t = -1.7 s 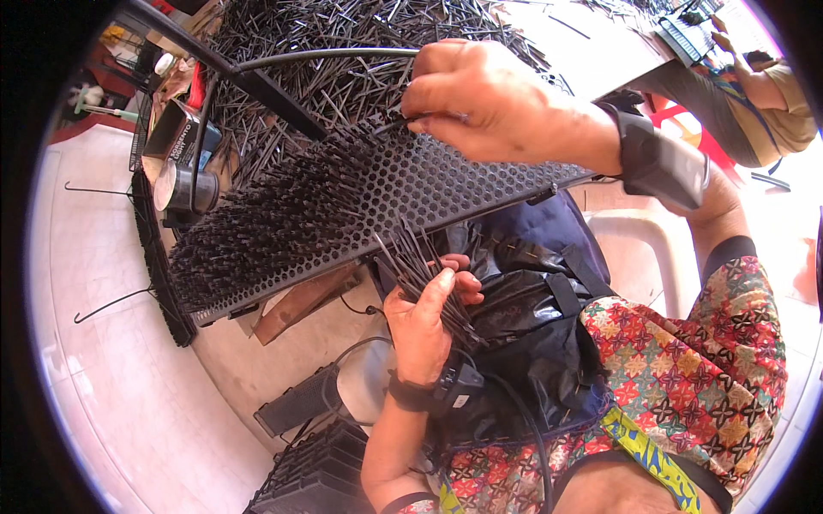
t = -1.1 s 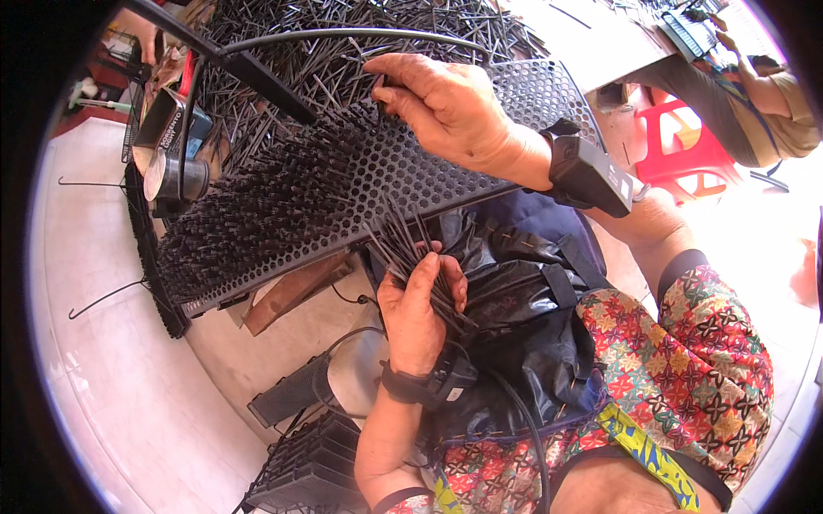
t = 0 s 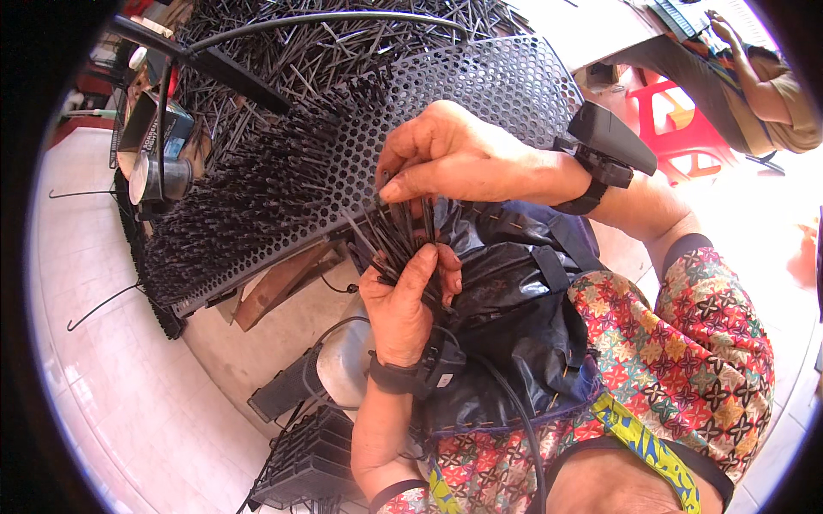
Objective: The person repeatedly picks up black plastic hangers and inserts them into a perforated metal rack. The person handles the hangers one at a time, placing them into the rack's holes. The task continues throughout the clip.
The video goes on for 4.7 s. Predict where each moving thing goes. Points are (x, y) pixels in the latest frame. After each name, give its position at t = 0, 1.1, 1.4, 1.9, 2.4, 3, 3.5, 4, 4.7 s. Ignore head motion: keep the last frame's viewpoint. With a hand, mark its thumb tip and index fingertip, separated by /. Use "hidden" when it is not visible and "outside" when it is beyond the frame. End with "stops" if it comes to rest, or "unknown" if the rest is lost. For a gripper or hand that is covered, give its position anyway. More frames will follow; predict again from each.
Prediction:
few black plastic sticks: hidden hidden hidden hidden (425, 225) (394, 85) (362, 93) hidden hidden
left hand: (427, 248)/(434, 239) (422, 243)/(427, 232) (422, 242)/(427, 234) (420, 243)/(425, 235) (420, 244)/(429, 231) (416, 240)/(422, 230) (421, 242)/(427, 231) (425, 243)/(433, 232) (421, 231)/(425, 219)
right hand: (389, 196)/(387, 190) (359, 102)/(352, 85) (346, 112)/(336, 105) (333, 122)/(337, 109) (410, 220)/(404, 198) (403, 67)/(397, 46) (368, 92)/(371, 71) (351, 105)/(348, 93) (332, 80)/(321, 69)

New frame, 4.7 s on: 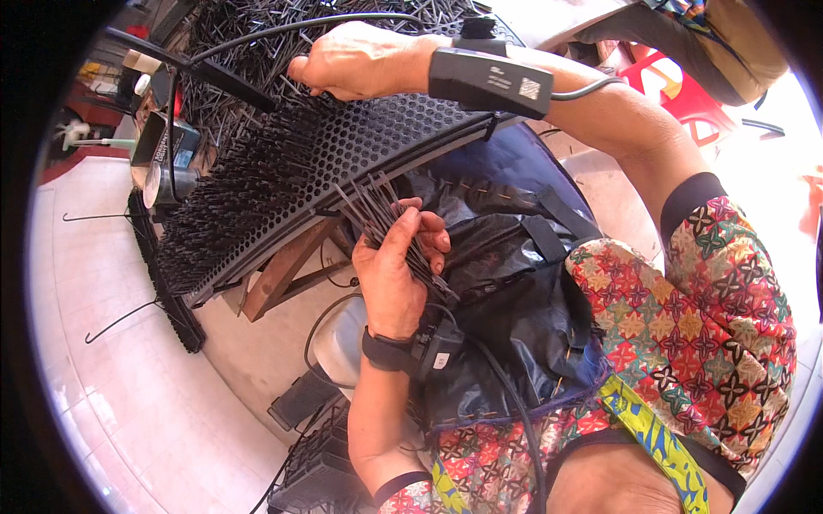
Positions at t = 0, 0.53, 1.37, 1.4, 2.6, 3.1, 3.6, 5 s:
bundle of black plastic sticks: (387, 226) (396, 240) (404, 267) (398, 263) (383, 253) (375, 253) (386, 251) (383, 248)
few black plastic sticks: hidden hidden hidden hidden (423, 228) (349, 107) (320, 100) hidden
left hand: (409, 213)/(415, 204) (418, 228)/(423, 217) (430, 257)/(441, 249) (424, 252)/(435, 245) (417, 241)/(409, 230) (390, 239)/(386, 225) (406, 238)/(407, 224) (395, 237)/(398, 218)
right hand: (321, 82)/(310, 73) (318, 90)/(313, 78) (401, 224)/(408, 236) (408, 236)/(415, 247) (419, 218)/(419, 219) (366, 65)/(364, 66) (319, 81)/(314, 74) (289, 108)/(300, 96)

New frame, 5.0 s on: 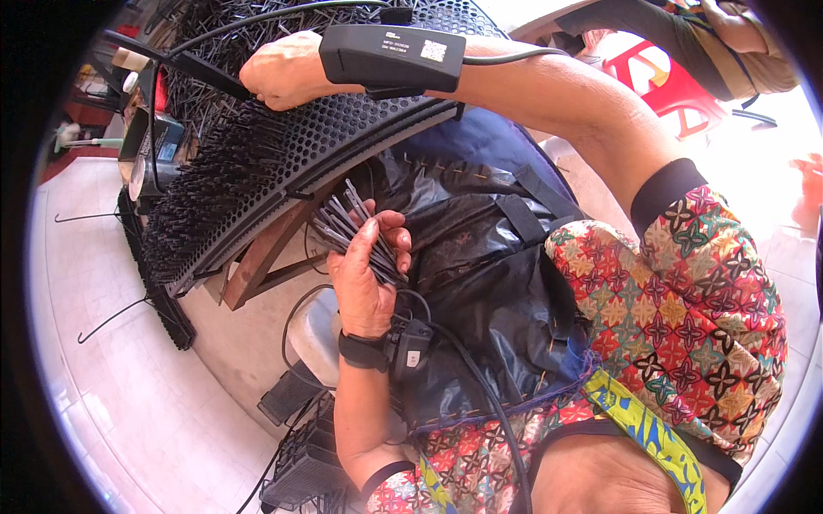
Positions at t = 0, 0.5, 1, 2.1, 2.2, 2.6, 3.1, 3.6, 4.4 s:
bundle of black plastic sticks: (358, 234) (353, 240) (353, 240) (366, 239) (366, 236) (364, 239) (365, 246) (353, 247) (346, 247)
few black plastic sticks: hidden hidden hidden hidden hidden hidden (396, 215) (293, 88) (295, 94)
left hand: (369, 222)/(373, 204) (374, 222)/(374, 210) (364, 224)/(370, 211) (375, 225)/(389, 209) (376, 226)/(390, 209) (375, 229)/(392, 213) (381, 228)/(391, 215) (366, 226)/(375, 217) (352, 224)/(361, 211)
right hand: (266, 98)/(277, 86) (354, 213)/(363, 211) (323, 36)/(326, 32) (278, 83)/(289, 70) (276, 88)/(284, 73) (319, 165)/(337, 137) (366, 191)/(373, 197) (291, 74)/(289, 61) (296, 85)/(294, 74)

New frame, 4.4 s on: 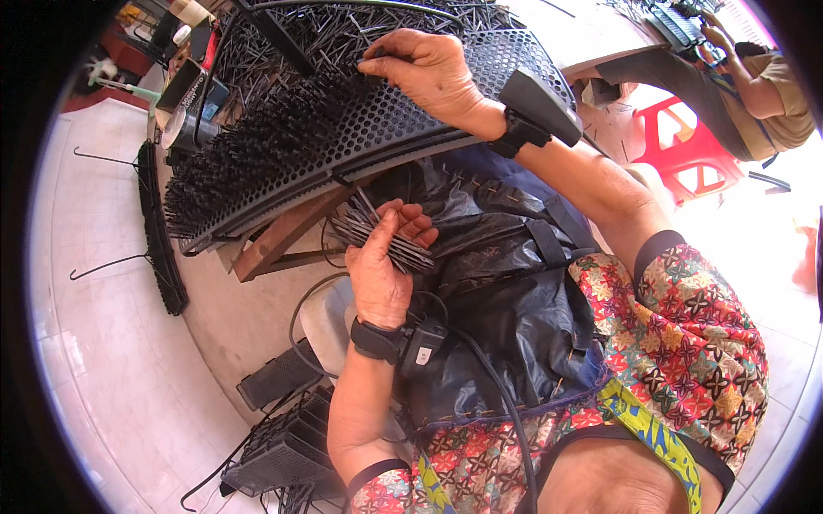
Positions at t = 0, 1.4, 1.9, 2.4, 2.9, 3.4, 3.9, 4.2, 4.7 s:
bundle of black plastic sticks: (378, 235) (397, 237) (401, 234) (393, 234) (393, 241) (390, 241) (389, 240) (391, 241) (399, 240)
few black plastic sticks: hidden hidden hidden (423, 209) (432, 194) (395, 73) (380, 83) hidden hidden
left hand: (389, 214)/(398, 205) (408, 220)/(421, 210) (418, 222)/(434, 213) (413, 216)/(422, 210) (415, 223)/(422, 215) (404, 219)/(410, 214) (405, 220)/(411, 214) (407, 220)/(415, 215) (415, 223)/(423, 214)
right hand: (365, 71)/(364, 61) (336, 85)/(336, 74) (389, 194)/(402, 186) (415, 181)/(414, 184) (431, 159)/(428, 151) (405, 46)/(406, 35) (388, 80)/(380, 67) (375, 71)/(379, 64) (363, 64)/(356, 56)

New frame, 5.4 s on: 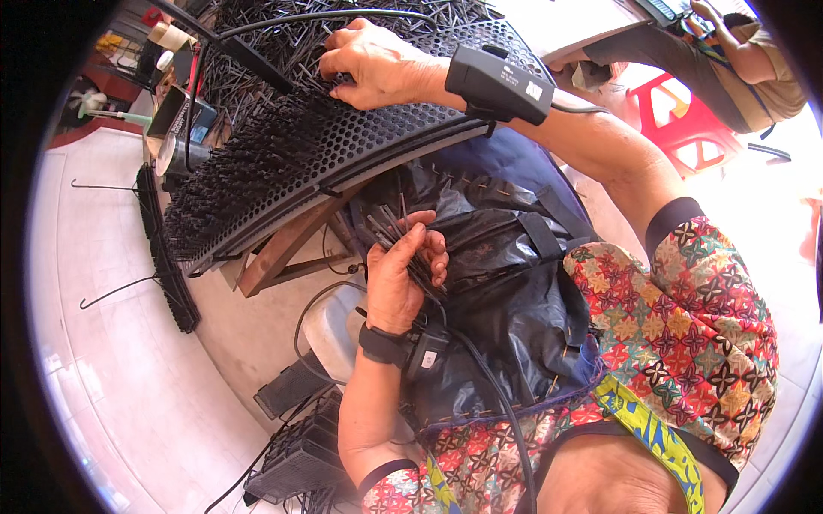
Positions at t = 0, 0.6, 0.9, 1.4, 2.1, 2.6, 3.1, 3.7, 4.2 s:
bundle of black plastic sticks: (403, 247) (404, 246) (404, 244) (407, 245) (403, 247) (425, 260) (403, 255) (401, 251) (392, 245)
few black plastic sticks: hidden hidden hidden hidden hidden hidden (436, 211) (432, 222) (422, 236)
left hand: (415, 227)/(428, 216) (418, 226)/(431, 215) (419, 226)/(432, 215) (418, 226)/(433, 217) (410, 225)/(426, 212) (441, 243)/(460, 241) (431, 233)/(440, 226) (417, 224)/(432, 232) (404, 222)/(411, 229)
right hand: (338, 91)/(331, 72) (343, 93)/(335, 73) (347, 88)/(340, 79) (333, 76)/(332, 70) (358, 112)/(350, 90) (414, 232)/(425, 237) (428, 204)/(430, 205) (428, 180)/(421, 183) (419, 213)/(408, 201)

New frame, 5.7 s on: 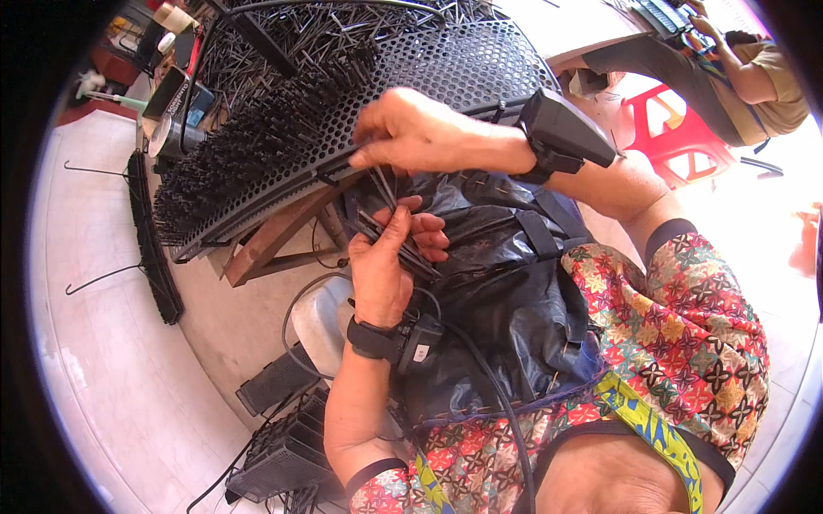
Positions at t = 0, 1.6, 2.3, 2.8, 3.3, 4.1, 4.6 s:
bundle of black plastic sticks: (392, 244) (387, 238) (394, 242) (385, 244) (382, 243) (433, 249) (428, 252)
black plastic stick: (385, 188) (358, 146) hidden hidden hidden hidden hidden
few black plastic sticks: hidden hidden hidden (394, 192) (370, 84) hidden hidden
left hand: (399, 207)/(417, 202) (393, 205)/(409, 198) (403, 208)/(421, 201) (403, 212)/(414, 202) (384, 205)/(400, 197) (455, 238)/(464, 225) (446, 236)/(458, 225)
right hand: (356, 161)/(367, 151) (350, 107)/(347, 100) (353, 185)/(361, 167) (386, 166)/(389, 165) (375, 54)/(377, 45) (316, 75)/(317, 64) (324, 88)/(334, 79)

